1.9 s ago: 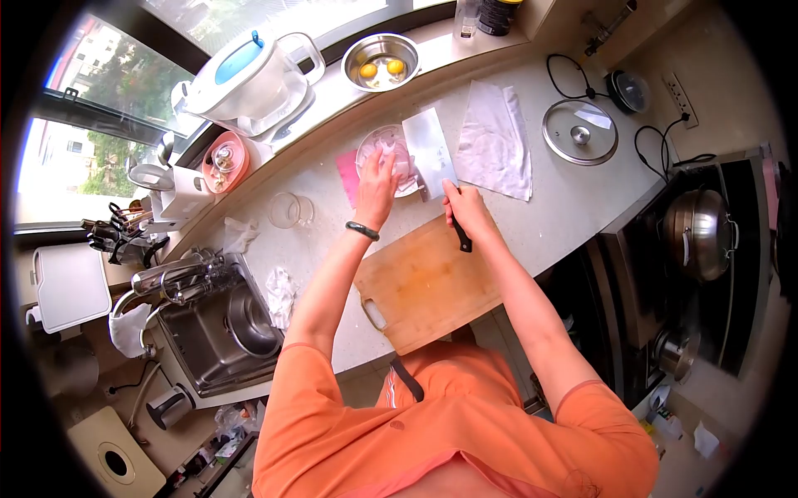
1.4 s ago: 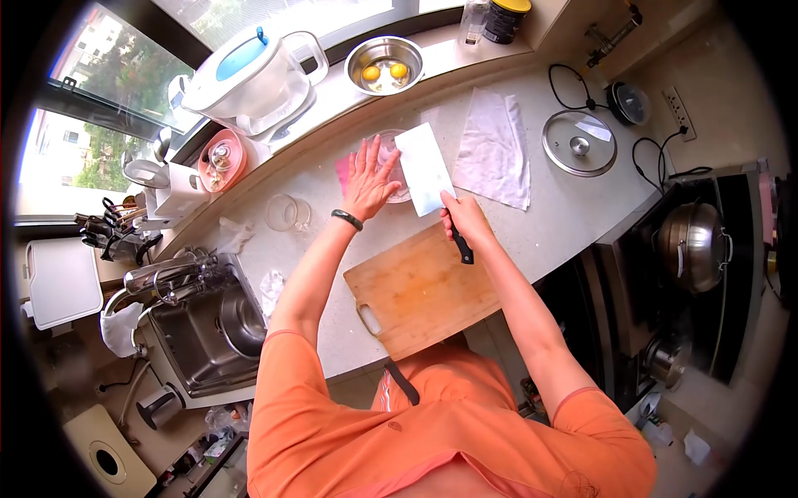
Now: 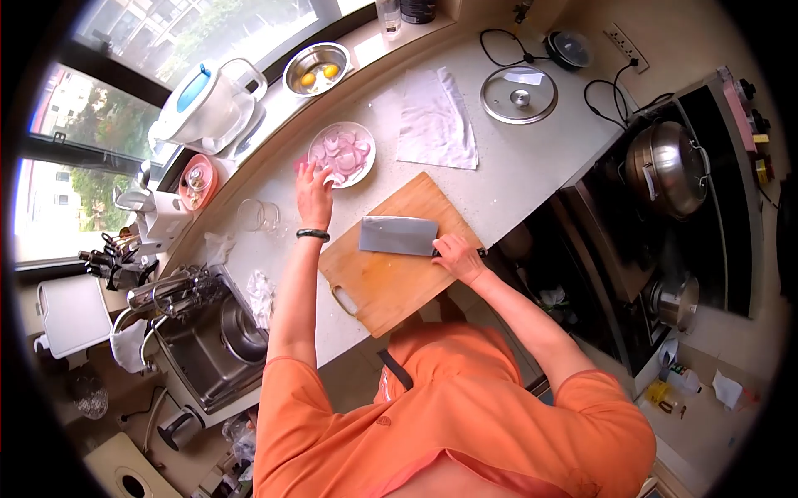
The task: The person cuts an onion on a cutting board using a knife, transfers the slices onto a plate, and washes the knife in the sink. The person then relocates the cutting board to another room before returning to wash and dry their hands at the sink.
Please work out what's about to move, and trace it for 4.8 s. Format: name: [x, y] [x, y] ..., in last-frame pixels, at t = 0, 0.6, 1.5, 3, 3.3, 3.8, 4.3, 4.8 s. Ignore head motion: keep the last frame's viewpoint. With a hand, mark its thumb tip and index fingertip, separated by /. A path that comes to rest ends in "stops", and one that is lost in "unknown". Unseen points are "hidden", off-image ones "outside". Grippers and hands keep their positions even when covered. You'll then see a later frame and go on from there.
cleaver with black handle: [404, 237] [396, 239] [272, 351] [173, 362] [165, 353] [175, 369] [175, 365] [184, 359]
chrome faucet lever: hidden [174, 316] [164, 330] [154, 347] stops
left hand: [331, 182]/[328, 172] [261, 328]/[270, 326] [184, 331]/[185, 326] [170, 347]/[161, 348] [186, 355]/[173, 352] [183, 370]/[176, 359] [179, 375]/[176, 372] [172, 351]/[171, 344]
right hand: [436, 261]/[437, 245] [436, 261]/[445, 251] [295, 374]/[307, 371] [174, 359]/[190, 372] [174, 353]/[190, 364] [187, 366]/[183, 361] [189, 366]/[185, 360] [187, 355]/[200, 363]

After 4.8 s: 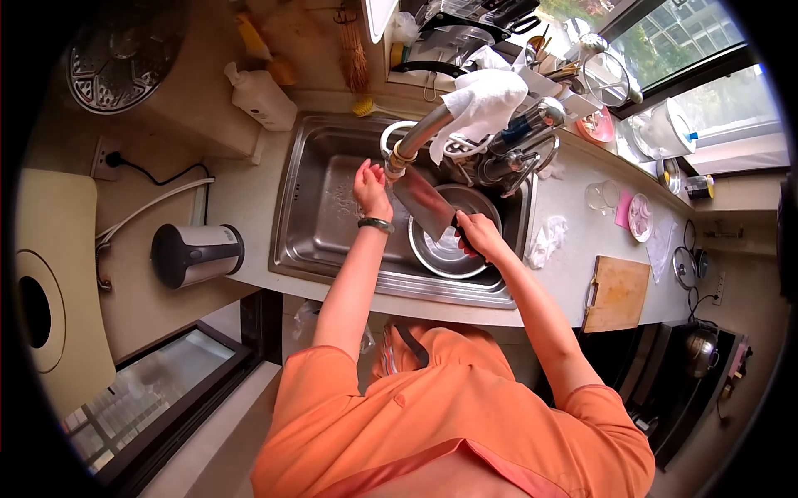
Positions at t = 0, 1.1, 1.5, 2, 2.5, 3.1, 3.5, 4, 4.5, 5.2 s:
cleaver with black handle: [425, 205] [468, 243] [492, 259] [505, 253] [584, 196] [554, 134] stops
wooden cutting board: [617, 294] [617, 294] [617, 294] [617, 294] [617, 294] [617, 294] [617, 294] [632, 295] [629, 297] [602, 311]
large stainless steel basin: [455, 232] [455, 232] [455, 231] [454, 230] [406, 218] stops
left hand: [365, 166]/[367, 157] [473, 164]/[479, 170] [411, 229]/[393, 219] [413, 229]/[410, 223] [362, 217]/[359, 213] [342, 212]/[337, 205] [331, 201]/[329, 194] [362, 233]/[353, 222] [550, 276]/[551, 264] [570, 315]/[570, 300]
right hand: [458, 211]/[460, 236] [497, 272]/[514, 272] [539, 284]/[554, 272] [559, 281]/[570, 270] [628, 206]/[634, 204] [582, 125]/[586, 125] [587, 96]/[593, 81] [587, 287]/[593, 287] [591, 291]/[590, 291] [621, 273]/[628, 260]

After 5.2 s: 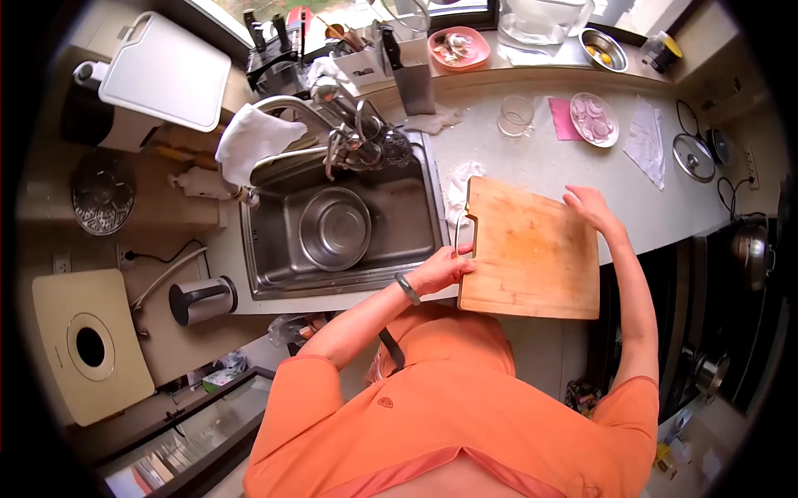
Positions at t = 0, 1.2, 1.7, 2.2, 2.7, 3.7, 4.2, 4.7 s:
wooden cutting board: [530, 250] [243, 293] [243, 235] [245, 224] [240, 249] [334, 340] [370, 312] [335, 326]
left hand: [472, 267]/[484, 248] [249, 307]/[256, 298] [236, 241]/[246, 240] [239, 234]/[247, 230] [231, 264]/[237, 269] [281, 342]/[284, 325] [309, 332]/[310, 315] [296, 353]/[296, 335]
right hand: [564, 193]/[573, 174] [336, 215]/[342, 203] [340, 183]/[337, 176] [337, 182]/[337, 173] [343, 184]/[350, 176] [409, 289]/[416, 283] [455, 272]/[458, 267] [460, 249]/[456, 245]

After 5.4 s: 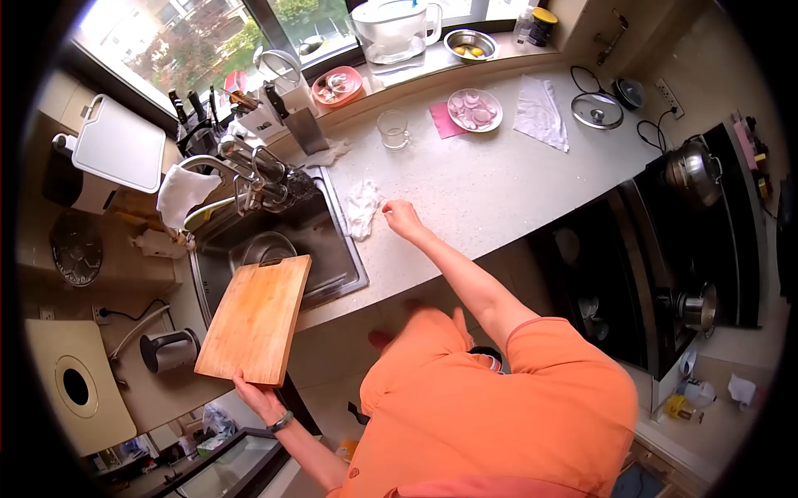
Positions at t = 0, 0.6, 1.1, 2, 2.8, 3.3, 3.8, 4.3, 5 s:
wooden cutting board: [256, 319] [262, 313] [263, 352] [237, 429] [193, 476] [150, 452] [98, 398] [75, 335] [86, 311]
left hand: [235, 369]/[239, 357] [241, 363]/[243, 353] [260, 433]/[265, 415] [233, 478]/[233, 467] outside/[196, 495] [156, 477]/[156, 472] [100, 415]/[99, 410] [72, 335]/[71, 329] [81, 301]/[81, 298]
right hand: [385, 213]/[384, 211] [390, 212]/[390, 212] [325, 248]/[325, 259] [230, 381]/[238, 380] [181, 456]/[197, 467] [145, 450]/[152, 452] [108, 405]/[110, 402] [94, 363]/[95, 361] [109, 377]/[111, 374]

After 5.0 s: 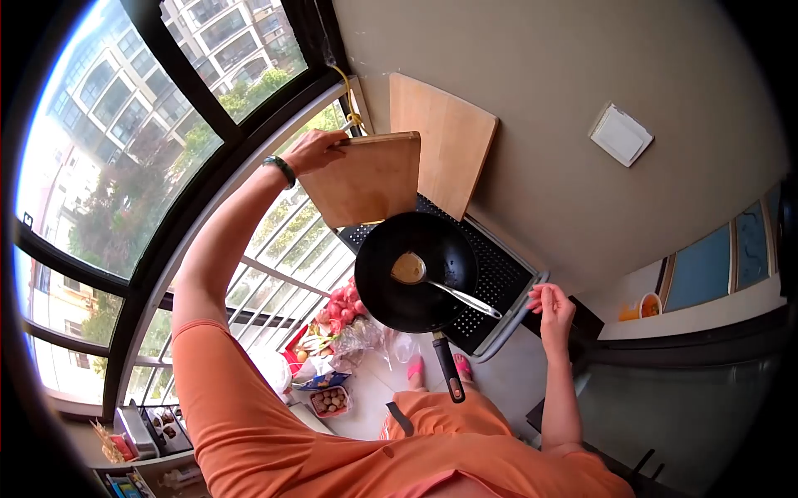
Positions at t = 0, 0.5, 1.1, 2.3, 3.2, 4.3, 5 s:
wooden cutting board: [364, 178] [407, 164] [427, 166] hidden hidden hidden hidden
left hand: [344, 153]/[346, 143] [396, 127]/[401, 117] [414, 112]/[409, 94] [737, 200]/[734, 212] [640, 102]/[639, 102] [554, 57]/[554, 55] [556, 70]/[549, 76]
right hand: [545, 286]/[535, 288] [564, 333]/[552, 332] [604, 362]/[593, 361] [709, 244]/[704, 244] [652, 107]/[648, 107] [580, 59]/[577, 53] [567, 54]/[561, 60]

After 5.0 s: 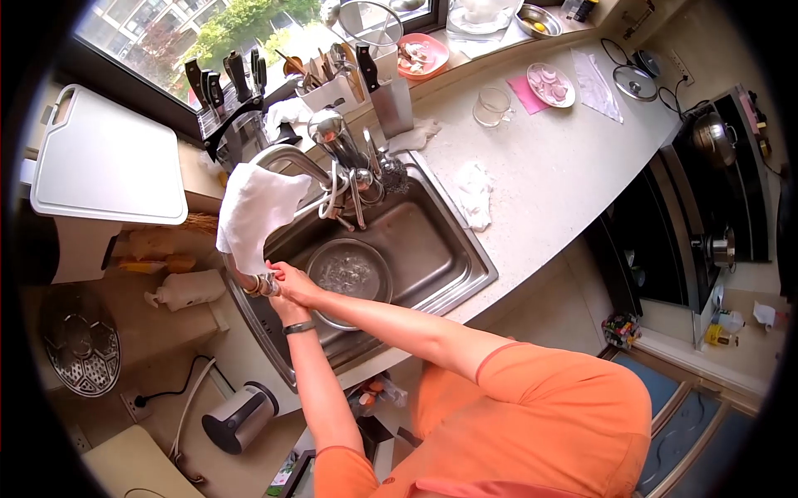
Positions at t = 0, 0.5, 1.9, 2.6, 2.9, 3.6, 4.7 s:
white hand towel: [257, 209] [257, 209] [257, 209] [257, 209] [257, 209] [257, 209] [407, 271]
left hand: [274, 272]/[280, 262] [275, 280]/[274, 271] [311, 286]/[311, 281] [312, 333]/[331, 338] [353, 319]/[347, 315] [362, 321]/[360, 317] [335, 302]/[346, 236]
right hand: [265, 278]/[266, 273] [265, 282]/[271, 278] [357, 230]/[350, 237] [333, 346]/[346, 351] [385, 303]/[386, 301] [389, 294]/[388, 294] [445, 294]/[442, 290]

